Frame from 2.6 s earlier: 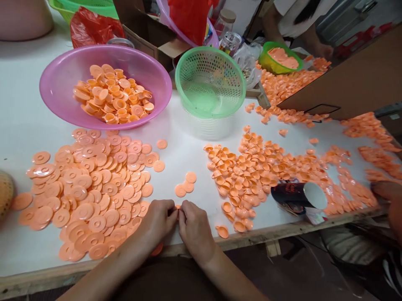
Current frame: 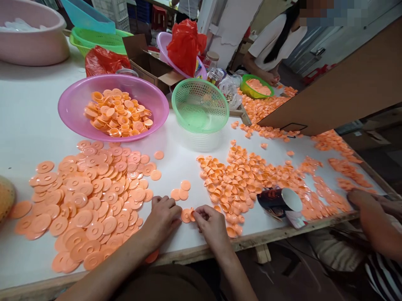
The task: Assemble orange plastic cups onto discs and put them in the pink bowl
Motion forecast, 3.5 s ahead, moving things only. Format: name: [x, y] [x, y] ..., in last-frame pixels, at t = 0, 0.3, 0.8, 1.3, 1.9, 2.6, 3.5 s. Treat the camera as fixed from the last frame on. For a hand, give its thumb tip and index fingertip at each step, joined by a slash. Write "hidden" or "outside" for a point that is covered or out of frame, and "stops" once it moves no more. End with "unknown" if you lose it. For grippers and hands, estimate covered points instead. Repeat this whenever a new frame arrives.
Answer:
orange plastic cup: [192, 216] [186, 215] [186, 211] [184, 214] hidden hidden hidden
orange plastic cup: hidden hidden hidden hidden [210, 240] [181, 214] [139, 143]
orange plastic disc: hidden hidden hidden hidden hidden [180, 215] [139, 144]
left hand: [180, 216]/[181, 217] [180, 215]/[179, 221] [185, 212]/[184, 221] [183, 217]/[184, 210] [153, 197]/[155, 196] [175, 214]/[179, 217] [140, 149]/[137, 147]
right hand: [194, 211]/[193, 216] [192, 213]/[191, 218] [189, 212]/[190, 219] [188, 218]/[184, 218] [214, 230]/[207, 228] [185, 212]/[183, 218] [213, 206]/[210, 202]

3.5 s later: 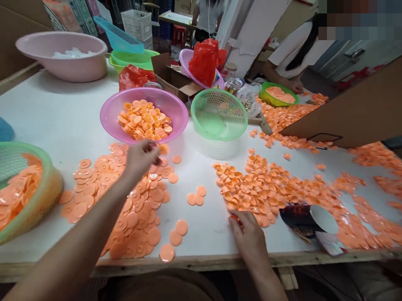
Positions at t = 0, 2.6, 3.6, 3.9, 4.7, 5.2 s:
orange plastic cup: hidden [210, 222] [197, 205] [198, 205] [188, 196] [187, 198]
left hand: [164, 155]/[162, 152] [193, 141]/[194, 143] [186, 212]/[189, 218] [179, 210]/[183, 215] [186, 198]/[186, 201] [186, 200]/[186, 195]
right hand: [230, 217]/[227, 213] [211, 217]/[210, 216] [202, 199]/[200, 202] [201, 203]/[200, 205] [192, 199]/[191, 202] [192, 200]/[191, 204]

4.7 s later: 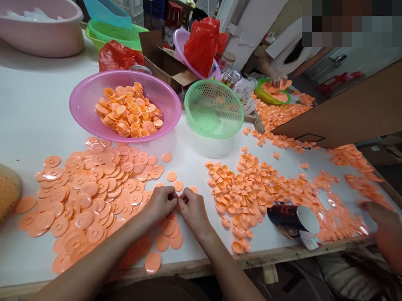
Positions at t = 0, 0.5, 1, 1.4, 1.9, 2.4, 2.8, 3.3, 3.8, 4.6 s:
orange plastic cup: [178, 197] [177, 200] [180, 218] hidden hidden hidden hidden hidden hidden hidden
orange plastic disc: [178, 199] [176, 202] [181, 220] hidden hidden hidden hidden hidden hidden hidden
orange plastic cup: hidden hidden hidden [230, 225] [210, 221] [191, 201] [189, 202] [182, 203] [180, 208] [176, 218]
orange plastic disc: hidden hidden hidden hidden hidden [178, 203] [181, 209] [180, 205] [178, 208] [175, 216]
left hand: [176, 200]/[176, 203] [176, 202]/[176, 196] [182, 228]/[184, 212] [147, 131]/[147, 132] [172, 208]/[174, 211] [173, 207]/[174, 204] [173, 206]/[169, 211] [175, 199]/[178, 204] [180, 197]/[180, 203] [178, 219]/[174, 193]
right hand: [182, 200]/[182, 204] [182, 202]/[181, 206] [187, 223]/[183, 223] [234, 220]/[229, 217] [213, 222]/[206, 213] [196, 203]/[192, 204] [193, 205]/[188, 206] [185, 208]/[178, 212] [182, 206]/[174, 206] [191, 223]/[187, 216]

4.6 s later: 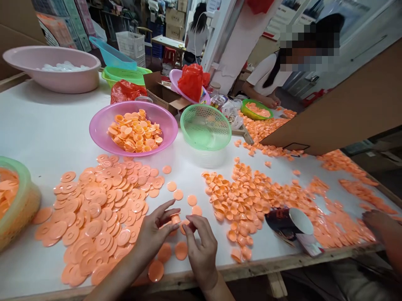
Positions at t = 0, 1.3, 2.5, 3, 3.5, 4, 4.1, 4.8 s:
orange plastic cup: hidden [211, 221] [174, 201] [170, 198] hidden hidden hidden hidden
orange plastic cup: hidden hidden hidden hidden [207, 214] [168, 205] [168, 206] [167, 201]
orange plastic disc: hidden hidden hidden hidden [161, 228] [167, 207] [166, 207] [167, 203]
left hand: [177, 221]/[173, 200] [166, 203]/[171, 201] [172, 204]/[173, 207] [167, 189]/[166, 193] [157, 222]/[158, 225] [162, 207]/[164, 212] [163, 205]/[167, 209] [162, 195]/[160, 198]
right hand: [189, 225]/[185, 218] [209, 218]/[209, 214] [178, 204]/[177, 206] [199, 203]/[194, 200] [209, 208]/[209, 210] [173, 203]/[172, 206] [173, 204]/[172, 207] [181, 201]/[178, 203]

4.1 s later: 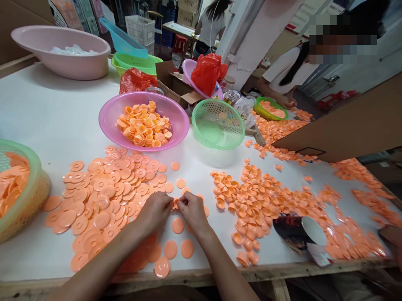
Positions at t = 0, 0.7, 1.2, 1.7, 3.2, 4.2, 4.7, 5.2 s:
orange plastic cup: hidden hidden [217, 206] [189, 207] [181, 208] hidden hidden hidden
orange plastic disc: hidden hidden hidden [159, 201] [180, 209] hidden hidden hidden
orange plastic cup: hidden hidden hidden hidden hidden [210, 210] [194, 221] [187, 216]
orange plastic disc: hidden hidden hidden hidden hidden [189, 231] [188, 224] [187, 218]
left hand: [171, 203]/[175, 206] [172, 193]/[170, 195] [154, 212]/[156, 213] [158, 204]/[158, 209] [179, 211]/[181, 212] [175, 193]/[177, 186] [183, 221]/[184, 220] [186, 215]/[187, 214]
right hand: [182, 201]/[180, 205] [191, 200]/[187, 202] [219, 203]/[220, 203] [192, 204]/[191, 206] [188, 211]/[186, 215] [212, 207]/[212, 210] [197, 218]/[197, 221] [191, 214]/[193, 219]

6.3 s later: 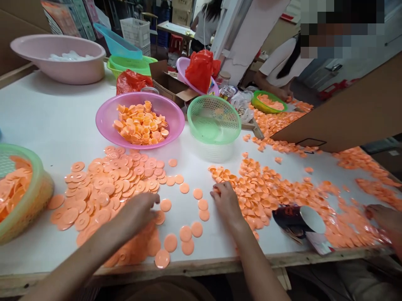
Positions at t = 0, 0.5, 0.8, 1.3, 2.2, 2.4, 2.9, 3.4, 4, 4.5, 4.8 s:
orange plastic cup: [215, 189] [189, 211] [181, 207] [178, 204] hidden hidden hidden hidden hidden hidden hidden
orange plastic disc: [166, 205] [181, 209] [180, 210] [177, 206] hidden hidden hidden hidden hidden hidden hidden
orange plastic cup: hidden hidden hidden hidden [220, 191] [221, 189] [206, 202] [183, 214] [190, 208] [187, 204] [186, 203]
orange plastic disc: hidden hidden hidden hidden [173, 205] [173, 205] [173, 205] [176, 209] [179, 203] [181, 195] [183, 194]
left hand: [156, 203]/[156, 202] [176, 211]/[178, 211] [176, 210]/[178, 212] [179, 207]/[176, 213] [166, 209]/[169, 207] [167, 208]/[171, 202] [153, 218]/[160, 220] [178, 216]/[179, 216] [182, 211]/[183, 208] [184, 207]/[186, 212] [184, 208]/[184, 213]
right hand: [216, 191]/[213, 189] [191, 207]/[188, 206] [184, 207]/[183, 208] [184, 208]/[182, 211] [220, 192]/[216, 188] [222, 190]/[220, 183] [204, 195]/[206, 198] [184, 211]/[183, 213] [190, 204]/[193, 209] [188, 205]/[189, 211] [188, 205]/[188, 211]

